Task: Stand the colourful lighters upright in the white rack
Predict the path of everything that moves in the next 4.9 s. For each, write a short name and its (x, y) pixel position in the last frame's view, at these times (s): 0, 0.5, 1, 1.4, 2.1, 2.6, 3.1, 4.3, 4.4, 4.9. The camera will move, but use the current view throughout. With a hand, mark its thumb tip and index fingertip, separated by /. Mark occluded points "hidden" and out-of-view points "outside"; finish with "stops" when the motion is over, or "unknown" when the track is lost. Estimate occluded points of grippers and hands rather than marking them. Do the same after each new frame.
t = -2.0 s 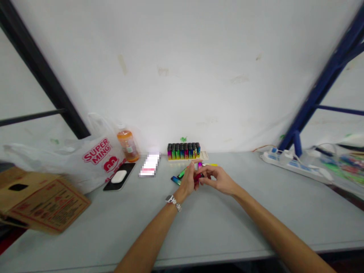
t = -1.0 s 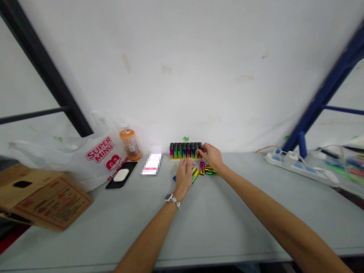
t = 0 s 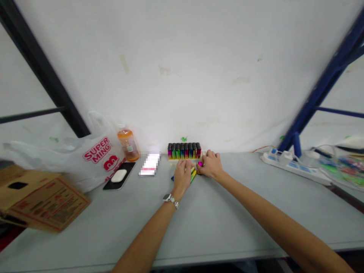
pink-yellow lighter: (200, 165) (196, 162) (191, 161) (194, 169) (195, 170) (194, 170) (195, 170) (209, 150) (207, 148) (202, 147)
left hand: (189, 159)/(193, 167) (194, 161)/(192, 162) (195, 159)/(194, 160) (200, 165)/(196, 175) (202, 165)/(197, 175) (199, 166)/(197, 174) (201, 166)/(197, 175) (193, 161)/(194, 165) (194, 162)/(195, 167) (195, 165)/(196, 170)
right hand: (198, 164)/(203, 162) (195, 164)/(199, 166) (205, 166)/(205, 168) (204, 167)/(205, 174) (203, 168)/(204, 175) (203, 169)/(203, 175) (203, 169)/(204, 174) (212, 146)/(213, 148) (210, 145)/(211, 146) (200, 143)/(202, 146)

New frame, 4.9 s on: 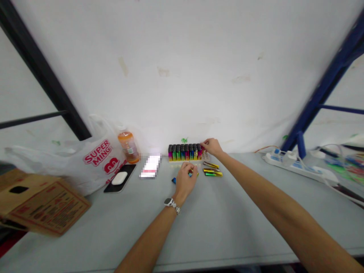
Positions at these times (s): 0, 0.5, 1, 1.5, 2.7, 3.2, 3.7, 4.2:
gold lighter: (211, 165) (211, 165) (211, 165) (208, 163) (197, 170) stops
left hand: (196, 166)/(197, 172) (196, 166)/(196, 173) (198, 166)/(198, 173) (197, 166)/(197, 171) (194, 159)/(199, 175) stops
right hand: (201, 144)/(202, 147) (203, 147)/(202, 145) (210, 160)/(210, 159) (211, 167)/(211, 165) (207, 169)/(207, 176) (208, 168)/(207, 177) (207, 169)/(207, 177) (202, 172)/(201, 168)

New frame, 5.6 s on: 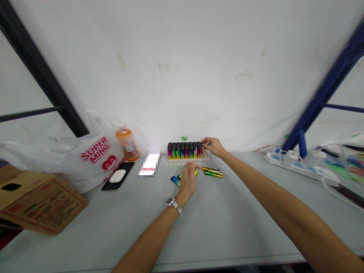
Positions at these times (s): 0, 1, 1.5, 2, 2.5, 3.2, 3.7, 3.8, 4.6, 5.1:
gold lighter: (211, 170) (210, 170) (207, 160) (199, 173) (196, 171) (195, 171) (196, 171) (196, 171) (233, 195) (233, 195)
left hand: (192, 162)/(200, 169) (192, 161)/(200, 169) (197, 162)/(197, 162) (204, 172)/(206, 165) (193, 159)/(199, 175) (193, 159)/(199, 176) (195, 165)/(197, 175) (195, 164)/(197, 175) (194, 162)/(202, 170) (203, 168)/(205, 169)
right hand: (203, 145)/(201, 144) (210, 166)/(208, 164) (206, 165)/(207, 166) (200, 165)/(200, 157) (203, 169)/(204, 172) (201, 171)/(202, 176) (201, 171)/(202, 175) (201, 171)/(201, 173) (201, 166)/(202, 163) (208, 173)/(207, 173)

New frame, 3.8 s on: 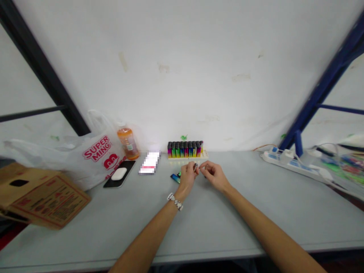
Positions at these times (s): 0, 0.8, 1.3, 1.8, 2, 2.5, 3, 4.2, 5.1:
gold lighter: (195, 167) (228, 187) (228, 187) (228, 187) (228, 187) (221, 184) (198, 169) (198, 168) (200, 165)
left hand: (194, 162)/(196, 173) (194, 160)/(201, 168) (201, 166)/(204, 167) (193, 162)/(196, 163) (194, 163)/(197, 164) (198, 165)/(200, 167) (193, 158)/(202, 167) (197, 159)/(200, 175) (192, 159)/(201, 164)
right hand: (200, 169)/(200, 170) (200, 164)/(201, 161) (207, 170)/(206, 171) (201, 165)/(202, 168) (208, 154)/(208, 159) (215, 179)/(216, 177) (198, 166)/(203, 163) (203, 168)/(205, 172) (203, 159)/(204, 158)

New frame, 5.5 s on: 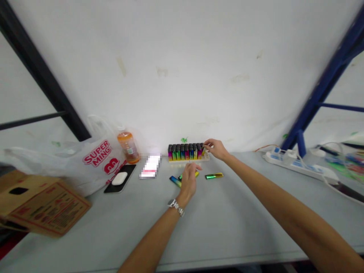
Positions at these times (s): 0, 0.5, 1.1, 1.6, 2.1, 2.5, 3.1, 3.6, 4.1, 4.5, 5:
green-yellow lighter: (214, 176) (214, 176) (214, 176) (213, 176) (197, 174) (196, 172) (195, 172) (197, 171) (199, 173) (204, 152) (203, 153)
left hand: (193, 163)/(201, 170) (192, 164)/(201, 172) (192, 163)/(200, 172) (192, 163)/(199, 171) (193, 160)/(204, 167) (194, 163)/(202, 176) (195, 162)/(201, 177) (196, 166)/(200, 176) (195, 163)/(204, 174) (190, 162)/(197, 168) (186, 161)/(190, 168)
right hand: (205, 146)/(203, 146) (205, 147)/(202, 147) (207, 155)/(202, 145) (213, 178)/(212, 176) (197, 171)/(196, 165) (206, 169)/(205, 169) (203, 173)/(202, 178) (203, 174)/(203, 179) (200, 170)/(200, 169) (206, 149)/(205, 148) (204, 150)/(204, 149)

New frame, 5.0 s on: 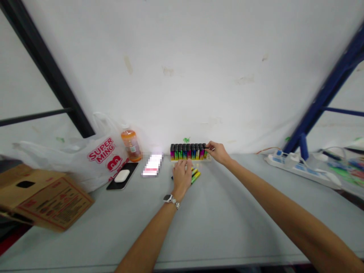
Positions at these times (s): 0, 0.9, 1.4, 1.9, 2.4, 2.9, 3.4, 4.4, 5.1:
green-yellow lighter: hidden hidden (204, 180) (208, 158) (209, 170) (212, 171) (210, 171) (212, 161) (206, 153)
blue-yellow lighter: (173, 178) (189, 181) (194, 181) stops
blue-yellow lighter: (196, 177) (198, 177) (203, 170) stops
left hand: (189, 160)/(192, 167) (192, 166)/(194, 169) (188, 160)/(194, 161) (189, 160)/(196, 163) (194, 162)/(200, 169) stops
right hand: (207, 150)/(206, 149) (209, 158)/(205, 147) (209, 184)/(206, 180) (203, 162)/(204, 164) (208, 162)/(208, 176) (211, 162)/(209, 175) (209, 164)/(208, 175) (210, 158)/(210, 156) (208, 154)/(205, 150)

